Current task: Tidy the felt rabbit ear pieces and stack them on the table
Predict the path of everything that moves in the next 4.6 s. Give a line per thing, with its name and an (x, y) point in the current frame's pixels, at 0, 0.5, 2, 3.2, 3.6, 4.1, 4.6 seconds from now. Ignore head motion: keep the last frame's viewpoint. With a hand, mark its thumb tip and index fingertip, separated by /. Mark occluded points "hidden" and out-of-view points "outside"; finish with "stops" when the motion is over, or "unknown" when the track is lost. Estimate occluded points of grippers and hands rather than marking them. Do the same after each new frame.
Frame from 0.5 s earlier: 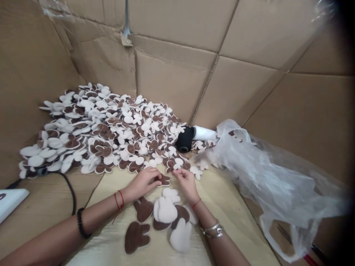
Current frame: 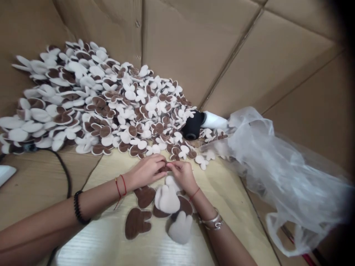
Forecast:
brown and white felt rabbit piece: (165, 168) (167, 168) (166, 159) (168, 167) (168, 156) (169, 166) (168, 164)
left hand: (167, 171)/(166, 169) (166, 168)/(165, 169) (167, 162)/(168, 156) (169, 166)/(174, 165) (169, 159)/(169, 155) (170, 168)/(172, 166) (170, 168)/(172, 166)
right hand: (167, 163)/(165, 168) (167, 163)/(165, 165) (173, 161)/(172, 161) (174, 166)/(171, 167) (172, 167)/(170, 173) (172, 170)/(174, 178) (172, 172)/(176, 182)

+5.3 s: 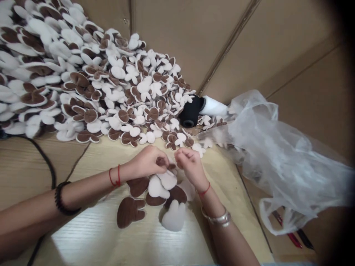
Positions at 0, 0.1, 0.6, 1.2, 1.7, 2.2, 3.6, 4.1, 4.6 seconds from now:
brown and white felt rabbit piece: (166, 164) (165, 149) (175, 149) (178, 160) (178, 153) (174, 147) (172, 158) (171, 153) (176, 140)
left hand: (167, 167)/(171, 165) (166, 153)/(169, 152) (170, 152)/(172, 148) (175, 161)/(175, 156) (175, 160)/(176, 152) (172, 145)/(173, 143) (176, 153)/(171, 157) (173, 150)/(173, 154) (166, 141)/(163, 146)
right hand: (174, 156)/(177, 163) (168, 161)/(171, 169) (173, 160)/(177, 167) (174, 151)/(181, 161) (193, 142)/(196, 159) (180, 145)/(178, 157) (180, 147)/(181, 160) (172, 157)/(176, 163) (189, 141)/(181, 149)

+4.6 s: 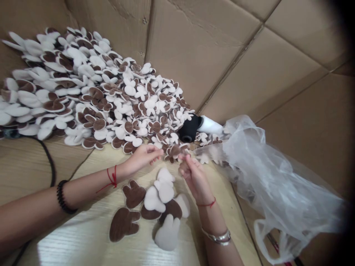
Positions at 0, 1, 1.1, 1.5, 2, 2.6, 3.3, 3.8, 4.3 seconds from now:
brown and white felt rabbit piece: (165, 176) (165, 176) (165, 176) (170, 179) (172, 180) (167, 170) (167, 171) (166, 171) (166, 174)
left hand: (166, 153)/(162, 158) (165, 173)/(167, 167) (168, 167)/(172, 159) (169, 169)/(164, 174) (167, 178)/(175, 170) (166, 175)/(167, 173) (166, 172)/(165, 173) (164, 171)/(164, 169) (162, 172)/(164, 171)
right hand: (187, 155)/(179, 162) (190, 152)/(179, 164) (190, 151)/(175, 165) (167, 169)/(167, 179) (177, 163)/(174, 169) (173, 168)/(170, 172) (170, 168)/(166, 176) (178, 164)/(175, 167) (177, 166)/(172, 170)

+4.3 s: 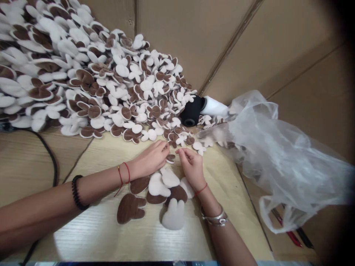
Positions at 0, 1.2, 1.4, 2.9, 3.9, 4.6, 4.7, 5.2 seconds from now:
brown and white felt rabbit piece: (169, 158) (173, 157) (174, 153) (170, 148) (171, 148) (177, 162) (173, 166) (175, 169)
left hand: (166, 157)/(167, 156) (172, 158)/(178, 155) (171, 154)/(174, 152) (173, 150)/(172, 149) (173, 150)/(170, 150) (177, 164)/(175, 163) (174, 168)/(173, 167) (174, 169)/(175, 171)
right hand: (180, 150)/(175, 155) (178, 159)/(176, 156) (176, 160)/(174, 161) (177, 161)/(180, 169) (183, 158)/(191, 165) (181, 159)/(186, 166) (177, 162)/(182, 171) (179, 159)/(184, 169)

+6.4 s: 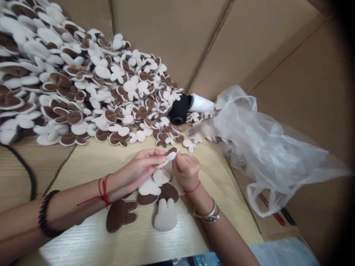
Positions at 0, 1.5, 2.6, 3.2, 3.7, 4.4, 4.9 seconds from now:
brown and white felt rabbit piece: (168, 157) (162, 158) (174, 135) hidden hidden hidden hidden
brown and white felt rabbit piece: (161, 177) (161, 177) (161, 177) (162, 178) (160, 168) (158, 157) (159, 159)
brown and white felt rabbit piece: (148, 187) (148, 187) (148, 187) (152, 189) (150, 185) (148, 178) (148, 178)
left hand: (167, 158)/(165, 155) (166, 152)/(162, 158) (162, 142)/(162, 148) (158, 224)/(179, 174) (167, 173)/(174, 157) (161, 156)/(165, 147) (160, 159)/(158, 159)
right hand: (174, 154)/(181, 169) (163, 158)/(166, 162) (183, 130)/(184, 138) (193, 135)/(183, 145) (190, 138)/(183, 147) (166, 158)/(168, 158) (164, 160)/(162, 162)

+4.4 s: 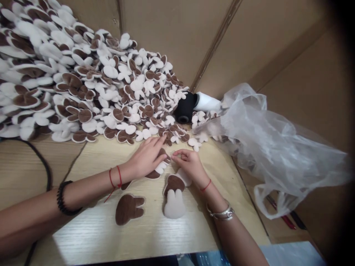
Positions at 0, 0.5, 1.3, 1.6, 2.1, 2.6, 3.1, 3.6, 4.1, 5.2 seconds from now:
brown and white felt rabbit piece: (164, 156) (165, 157) (165, 157) (164, 156) (163, 153) (165, 151) (169, 151) (171, 154) (169, 169) (170, 154)
left hand: (167, 154)/(171, 145) (165, 158)/(163, 157) (163, 160)/(161, 160) (162, 156)/(162, 157) (159, 153)/(157, 155) (165, 153)/(162, 156) (172, 152)/(170, 154) (171, 156)/(168, 159) (168, 167)/(164, 171) (168, 152)/(164, 159)
right hand: (171, 156)/(173, 157) (170, 158)/(168, 161) (169, 157)/(165, 163) (168, 157)/(165, 162) (170, 154)/(169, 158) (168, 152)/(165, 158) (170, 152)/(169, 158) (168, 158)/(167, 165) (174, 152)/(179, 165) (174, 156)/(174, 164)

